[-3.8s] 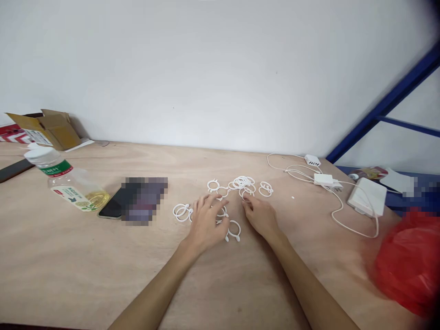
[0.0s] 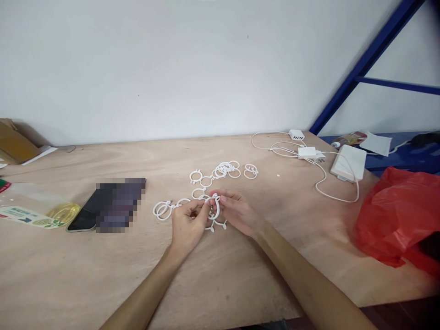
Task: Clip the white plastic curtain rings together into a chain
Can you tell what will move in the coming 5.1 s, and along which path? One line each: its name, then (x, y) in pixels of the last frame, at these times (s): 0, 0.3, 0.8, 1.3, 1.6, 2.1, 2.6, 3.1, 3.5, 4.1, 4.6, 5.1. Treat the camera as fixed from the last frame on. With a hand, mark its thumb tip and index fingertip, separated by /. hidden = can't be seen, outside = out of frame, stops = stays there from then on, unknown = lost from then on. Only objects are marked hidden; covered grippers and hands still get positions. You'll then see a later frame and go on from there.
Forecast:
white plastic curtain ring: (214, 207) (219, 205) (230, 212) (219, 207) (212, 206) (220, 215) (220, 215) hidden hidden hidden hidden hidden
white plastic curtain ring: hidden hidden hidden hidden hidden (237, 183) (244, 183) (209, 191) (201, 193) (212, 209) (212, 209) hidden
left hand: (213, 202)/(214, 208) (217, 200)/(220, 212) (226, 210)/(230, 225) (216, 199)/(217, 214) (210, 204)/(205, 220) (204, 203)/(209, 201) (209, 204)/(211, 201) (206, 195)/(208, 188) (210, 197)/(207, 190) (219, 209)/(218, 210) (205, 213)/(215, 199) (206, 209)/(214, 200)
right hand: (220, 196)/(211, 195) (221, 192)/(214, 192) (226, 195)/(223, 202) (221, 191)/(216, 198) (235, 185)/(233, 177) (235, 186)/(234, 189) (244, 175)/(246, 183) (217, 194)/(214, 195) (212, 196)/(207, 198) (214, 195)/(214, 202) (228, 181)/(225, 175) (224, 177)/(223, 177)

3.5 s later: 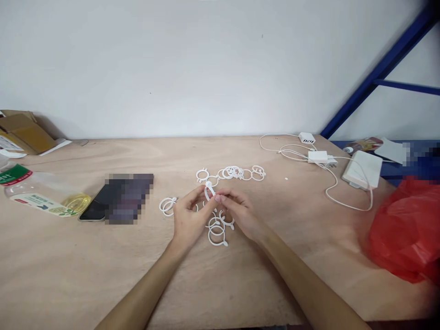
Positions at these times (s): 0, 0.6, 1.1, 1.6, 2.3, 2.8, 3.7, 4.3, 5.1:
white plastic curtain ring: (210, 192) (220, 208) (219, 208) hidden hidden hidden hidden hidden hidden
white plastic curtain ring: hidden hidden (236, 175) (234, 173) (219, 200) (227, 210) (227, 214) (215, 213) hidden
white plastic curtain ring: hidden hidden hidden hidden hidden hidden (235, 173) (237, 174) (216, 201)
left hand: (218, 196)/(215, 189) (226, 208)/(225, 210) (211, 212)/(222, 198) (212, 208)/(221, 199) (220, 209)/(219, 189) (234, 218)/(234, 204) (233, 219)/(235, 205) (214, 219)/(224, 202) (221, 210)/(222, 190)
right hand: (220, 195)/(215, 197) (223, 194)/(222, 201) (235, 181)/(232, 175) (232, 177)/(230, 177) (229, 207)/(214, 204) (226, 196)/(225, 202) (228, 202)/(227, 202) (234, 177)/(235, 173) (227, 197)/(223, 196)

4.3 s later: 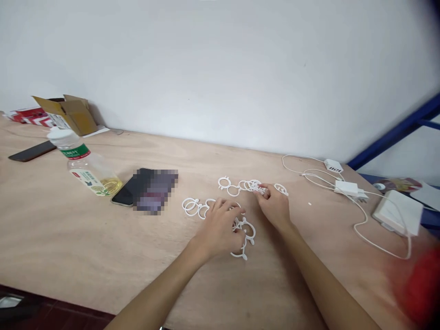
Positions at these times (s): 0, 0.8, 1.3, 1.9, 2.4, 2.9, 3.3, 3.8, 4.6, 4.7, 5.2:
white plastic curtain ring: (261, 189) (244, 211) (252, 213) (254, 222) (249, 228) hidden hidden hidden hidden hidden hidden
white plastic curtain ring: hidden hidden hidden (267, 187) (259, 187) (259, 186) (251, 204) (251, 208) (258, 222) (256, 220) (243, 227)
left hand: (236, 229)/(248, 214) (246, 221)/(249, 202) (255, 226)/(255, 204) (257, 231)/(256, 223) (238, 235)/(256, 222) (237, 219)/(250, 209) (244, 208)/(245, 197) (257, 216)/(244, 200) (258, 226)/(264, 224) (254, 226)/(260, 226) (236, 228)/(248, 229)
right hand: (258, 191)/(258, 187) (256, 210)/(250, 208) (252, 209)/(247, 205) (253, 212)/(252, 216) (256, 195)/(252, 187) (260, 188)/(259, 188) (252, 216)/(251, 218) (248, 220)/(250, 217) (257, 209)/(253, 216) (256, 209)/(252, 216) (266, 196)/(263, 188)

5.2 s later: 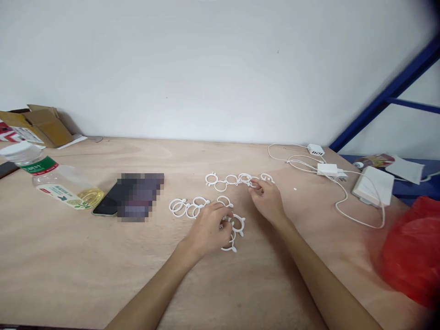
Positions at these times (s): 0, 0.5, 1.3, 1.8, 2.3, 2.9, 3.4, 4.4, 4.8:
white plastic curtain ring: (245, 179) (244, 177) (239, 207) (237, 211) (224, 218) hidden hidden hidden hidden
white plastic curtain ring: hidden hidden (259, 181) (259, 181) (254, 181) (249, 175) (266, 180) (256, 194) (258, 194)
white plastic curtain ring: hidden hidden (246, 178) (246, 178) (246, 178) (247, 179) (254, 183) (254, 199) (254, 197)
left hand: (223, 223)/(234, 221) (223, 215)/(235, 207) (240, 215)/(239, 201) (236, 217)/(242, 216) (220, 222)/(235, 208) (222, 216)/(235, 205) (223, 214)/(235, 204) (232, 209)/(240, 201) (250, 196)/(253, 196)
right hand: (251, 187)/(248, 179) (248, 178)/(247, 177) (238, 201)/(234, 195) (237, 203)/(232, 204) (247, 183)/(246, 178) (255, 175)/(252, 174) (273, 179)/(272, 175) (262, 195)/(258, 195) (263, 193)/(259, 192)

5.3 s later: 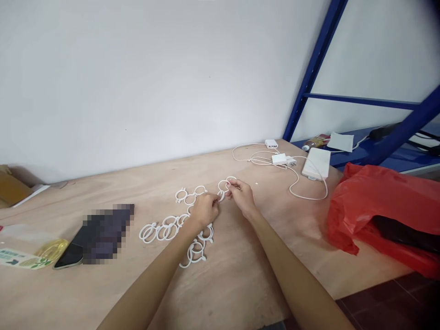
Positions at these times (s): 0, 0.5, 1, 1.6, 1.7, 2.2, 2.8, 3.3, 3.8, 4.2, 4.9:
white plastic curtain ring: (224, 186) (228, 184) (205, 199) (195, 209) (196, 207) (194, 211) (185, 216) (186, 217) (185, 223) (188, 237) hidden
left hand: (216, 202)/(221, 205) (221, 196)/(225, 196) (205, 210)/(206, 188) (141, 211)/(130, 201) (141, 211)/(132, 201) (189, 225)/(183, 194) (193, 222)/(193, 204) (194, 222)/(199, 224) (195, 226)/(197, 233) (192, 242)/(205, 222) (187, 227)/(196, 213)
right hand: (228, 184)/(225, 183) (227, 181)/(227, 179) (203, 205)/(204, 199) (192, 211)/(195, 209) (193, 210)/(196, 207) (192, 216)/(195, 207) (190, 215)/(190, 210) (188, 212)/(188, 217) (187, 216)/(188, 223) (211, 196)/(208, 195) (204, 193)/(202, 189)

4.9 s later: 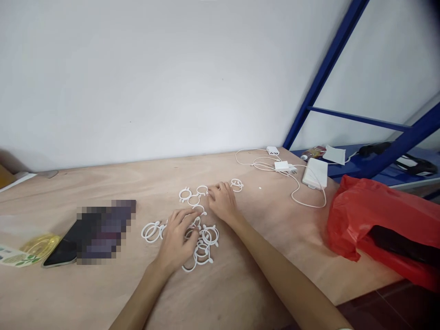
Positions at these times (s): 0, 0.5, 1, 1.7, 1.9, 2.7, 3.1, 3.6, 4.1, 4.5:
white plastic curtain ring: (202, 190) (213, 198) (208, 213) (211, 219) (212, 224) (217, 227) (217, 227) hidden hidden hidden
white plastic curtain ring: (194, 200) (194, 200) (194, 200) (194, 200) (194, 200) (195, 198) (203, 198) (207, 226) (209, 224) (204, 224)
white plastic curtain ring: (185, 194) (185, 194) (185, 194) (185, 194) (185, 194) (186, 194) (173, 197) stops
left hand: (194, 227)/(204, 213) (199, 219)/(198, 204) (214, 216)/(207, 200) (220, 227)/(218, 214) (220, 228)/(220, 220) (196, 205)/(197, 203) (205, 203)/(205, 203) (208, 234)/(208, 229) (216, 226)/(216, 224) (213, 224)/(208, 218)
right hand: (209, 194)/(208, 190) (211, 197)/(210, 203) (213, 209)/(209, 208) (210, 212)/(209, 217) (211, 212)/(210, 218) (209, 210)/(207, 211) (219, 198)/(216, 198) (208, 214)/(205, 215) (210, 209)/(212, 218) (210, 206)/(208, 213)

